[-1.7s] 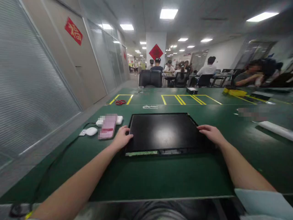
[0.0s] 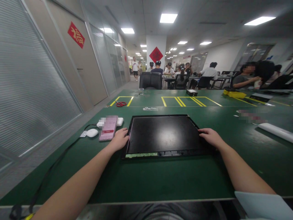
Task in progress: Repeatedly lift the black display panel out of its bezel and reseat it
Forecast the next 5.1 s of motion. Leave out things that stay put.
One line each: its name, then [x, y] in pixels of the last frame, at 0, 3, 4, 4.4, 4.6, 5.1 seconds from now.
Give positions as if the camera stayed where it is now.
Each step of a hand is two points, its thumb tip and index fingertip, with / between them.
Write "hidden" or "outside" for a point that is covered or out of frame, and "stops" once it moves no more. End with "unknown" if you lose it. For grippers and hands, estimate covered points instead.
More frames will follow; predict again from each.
black display panel: [163, 133] [163, 123] [176, 120] [200, 115] [205, 116] [219, 119]
left hand: [129, 136]/[132, 133] [128, 126]/[132, 116] [130, 126]/[135, 122] [140, 144]/[143, 131] [142, 146]/[144, 134] [143, 151]/[145, 138]
right hand: [200, 134]/[197, 132] [203, 127]/[202, 125] [215, 125]/[214, 121] [219, 125]/[226, 123] unknown

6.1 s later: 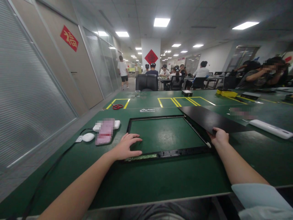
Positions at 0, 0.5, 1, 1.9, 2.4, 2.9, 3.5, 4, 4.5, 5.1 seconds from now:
black display panel: [210, 118] [210, 118] [210, 118] [209, 118] [210, 118] [210, 118] [209, 118] [203, 116] [197, 113] [168, 121]
left hand: [142, 153]/[143, 141] [140, 151]/[142, 142] [141, 156]/[143, 142] [141, 156]/[143, 154] [142, 156]/[147, 157] [143, 156]/[147, 158] [151, 165]/[154, 156] [151, 161]/[154, 159] [143, 138]/[144, 134] [120, 123]/[129, 123]

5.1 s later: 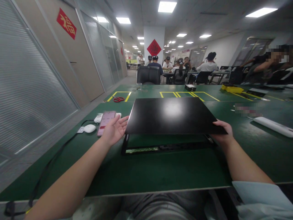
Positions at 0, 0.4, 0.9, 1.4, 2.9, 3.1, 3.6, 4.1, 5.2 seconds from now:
black display panel: [171, 114] [164, 115] [168, 111] [165, 116] [165, 122] stops
left hand: [121, 115]/[130, 116] [129, 120]/[128, 112] [132, 122]/[125, 111] [135, 123]/[130, 115] [138, 131]/[135, 121] [138, 131]/[136, 120] [138, 131]/[136, 119] stops
right hand: [211, 122]/[204, 113] [204, 127]/[199, 118] [200, 126]/[201, 121] [197, 127]/[198, 121] unknown

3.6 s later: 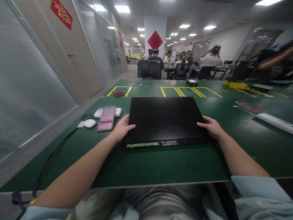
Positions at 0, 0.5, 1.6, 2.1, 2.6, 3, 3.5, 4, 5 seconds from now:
left hand: [137, 126]/[136, 114] [136, 128]/[135, 115] [136, 128]/[136, 115] [136, 128]/[136, 115] [135, 128]/[133, 116] [135, 129]/[133, 119] [135, 129]/[134, 123] stops

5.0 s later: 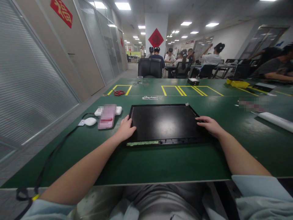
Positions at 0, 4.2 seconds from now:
right hand: [196, 124]/[195, 120] [151, 175]/[131, 179]

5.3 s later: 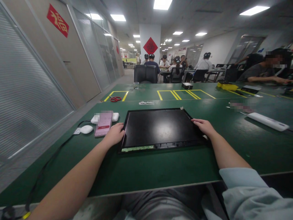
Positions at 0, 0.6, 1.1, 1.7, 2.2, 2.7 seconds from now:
left hand: [123, 130]/[125, 127] [126, 128]/[126, 121] [123, 126]/[122, 120] [125, 126]/[123, 119] [126, 124]/[128, 121] [131, 126]/[128, 121]
right hand: [193, 121]/[191, 120] [212, 112]/[201, 111] [206, 115]/[199, 115] [193, 118]/[192, 118] [192, 119]/[191, 119] [191, 120]/[190, 119]

